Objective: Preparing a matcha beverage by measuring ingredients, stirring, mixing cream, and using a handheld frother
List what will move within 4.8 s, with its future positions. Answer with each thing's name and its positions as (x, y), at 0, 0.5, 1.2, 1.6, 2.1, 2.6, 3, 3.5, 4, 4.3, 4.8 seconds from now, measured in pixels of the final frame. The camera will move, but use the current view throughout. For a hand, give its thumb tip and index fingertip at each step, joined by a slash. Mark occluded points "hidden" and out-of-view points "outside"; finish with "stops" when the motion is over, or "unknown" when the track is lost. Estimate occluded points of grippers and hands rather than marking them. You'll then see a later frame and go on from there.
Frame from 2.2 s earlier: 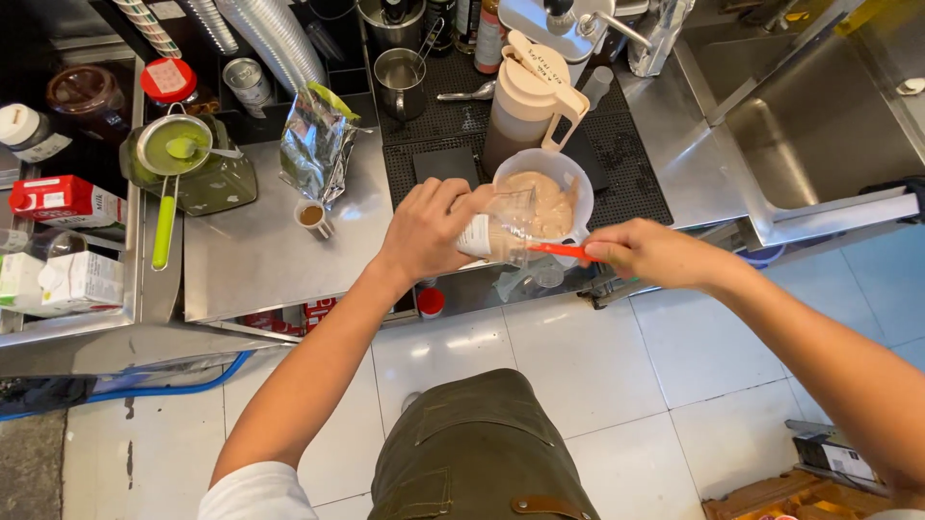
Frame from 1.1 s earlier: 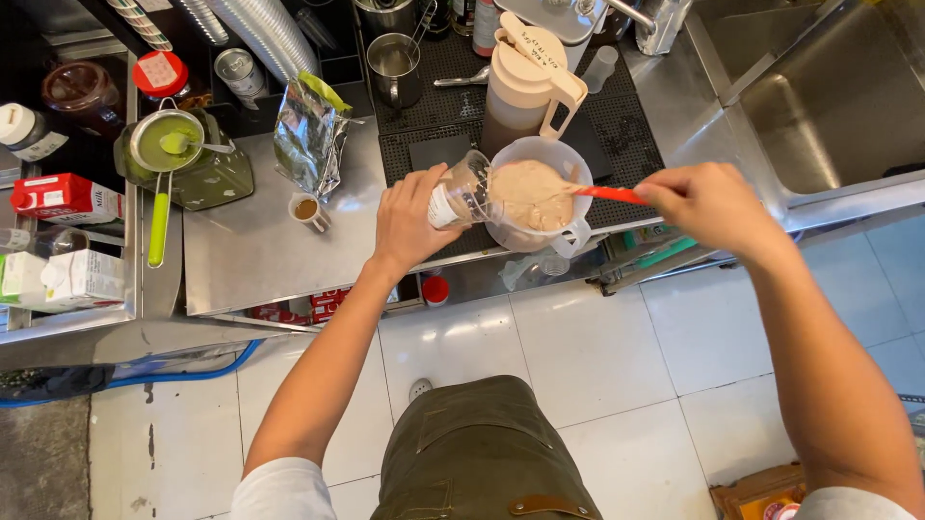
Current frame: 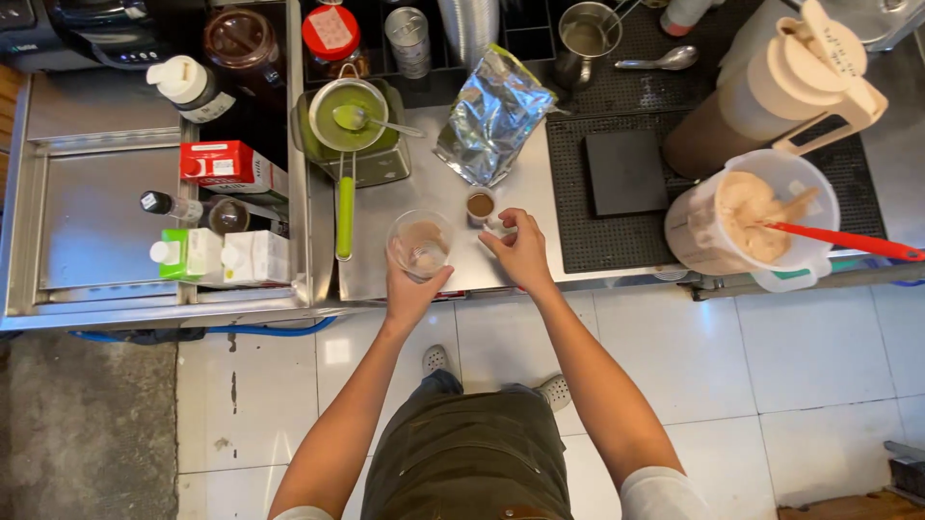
clear plastic cup: (419, 246) (434, 235) (499, 231) (486, 239) (458, 203) (451, 162) (471, 98) (484, 38) (513, 27) (520, 27) (511, 58)
small espresso shot cup: (481, 208) (489, 218) (493, 219) (504, 205) (516, 188) (481, 210) stops
left hand: (449, 268)/(407, 232) (453, 259)/(414, 219) (522, 257)/(487, 203) (519, 251)/(485, 198) (481, 232)/(438, 183) (480, 191)/(435, 145) (508, 127)/(455, 75) (522, 67)/(471, 13) (540, 59)/outside (543, 65)/(490, 5) (535, 100)/(484, 35)
right hand: (484, 236)/(501, 219) (509, 230)/(511, 225) (533, 222)/(526, 213) (503, 216)/(507, 213) (552, 191)/(549, 183) (536, 222)/(530, 203) outside outside outside outside outside

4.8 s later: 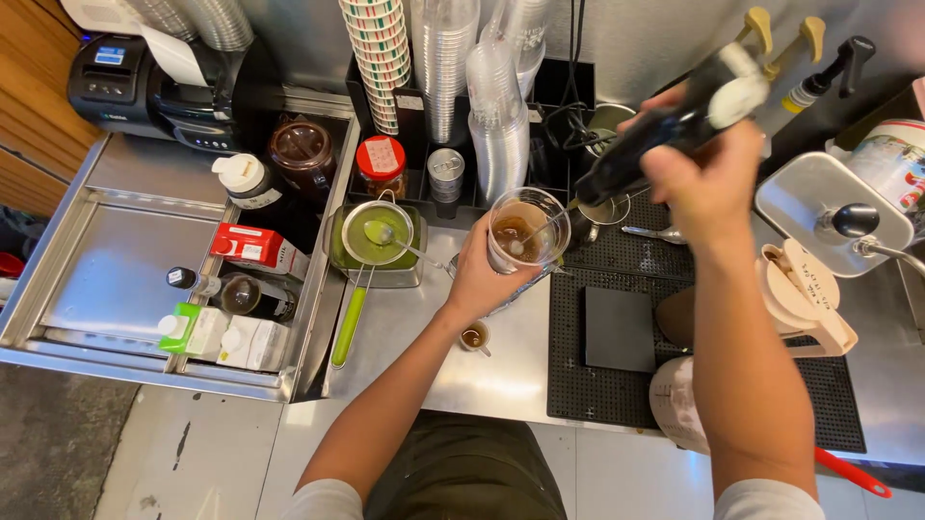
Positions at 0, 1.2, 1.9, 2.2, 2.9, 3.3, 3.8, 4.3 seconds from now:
clear plastic cup: (525, 231) (470, 276) (484, 282) (510, 283) (541, 292) (538, 291) (540, 292) (551, 295)
black handheld frother: (668, 127) (547, 225) (567, 247) (599, 250) (644, 284) (641, 294) (655, 289) (649, 296)
left hand: (540, 269)/(505, 207) (486, 308)/(461, 250) (494, 312)/(469, 253) (518, 310)/(493, 253) (546, 324)/(523, 262) (538, 325)/(516, 265) (546, 320)/(522, 263) (553, 323)/(532, 267)
right hand: (657, 156)/(660, 113) (515, 261)/(524, 213) (536, 276)/(551, 233) (567, 280)/(587, 230) (595, 305)/(629, 260) (592, 317)/(626, 271) (611, 313)/(642, 269) (608, 319)/(637, 274)

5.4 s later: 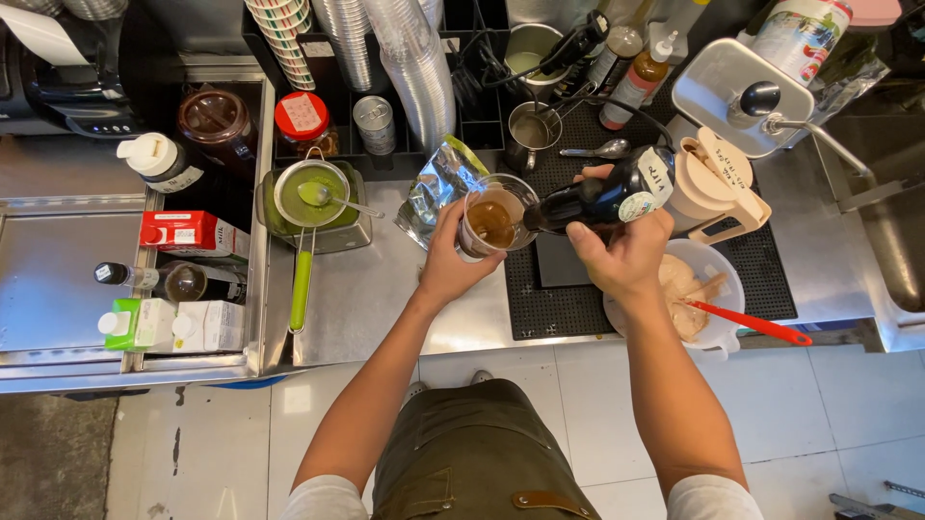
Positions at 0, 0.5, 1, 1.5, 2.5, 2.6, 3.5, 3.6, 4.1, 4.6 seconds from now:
clear plastic cup: (497, 217) (505, 211) (519, 215) (515, 212) (512, 190) (510, 188) (432, 217) (416, 214) (366, 218) (62, 228)
black handheld frother: (604, 195) (631, 170) (653, 161) (645, 163) (651, 108) (651, 106) (597, 9) (596, 3) outside (564, 45)
left hand: (503, 255)/(475, 193) (490, 248)/(481, 193) (499, 260)/(496, 194) (513, 254)/(495, 182) (517, 230)/(487, 173) (517, 227)/(487, 171) (456, 248)/(407, 205) (444, 248)/(392, 206) (412, 257)/(344, 210) (146, 249)/(37, 230)
right hand: (568, 220)/(589, 172) (598, 198)/(616, 152) (634, 187)/(637, 139) (604, 198)/(629, 142) (632, 138)/(638, 91) (629, 131)/(633, 92) (578, 21)/(600, 11) (581, 16)/outside (567, 18)/outside (539, 69)/(559, 52)

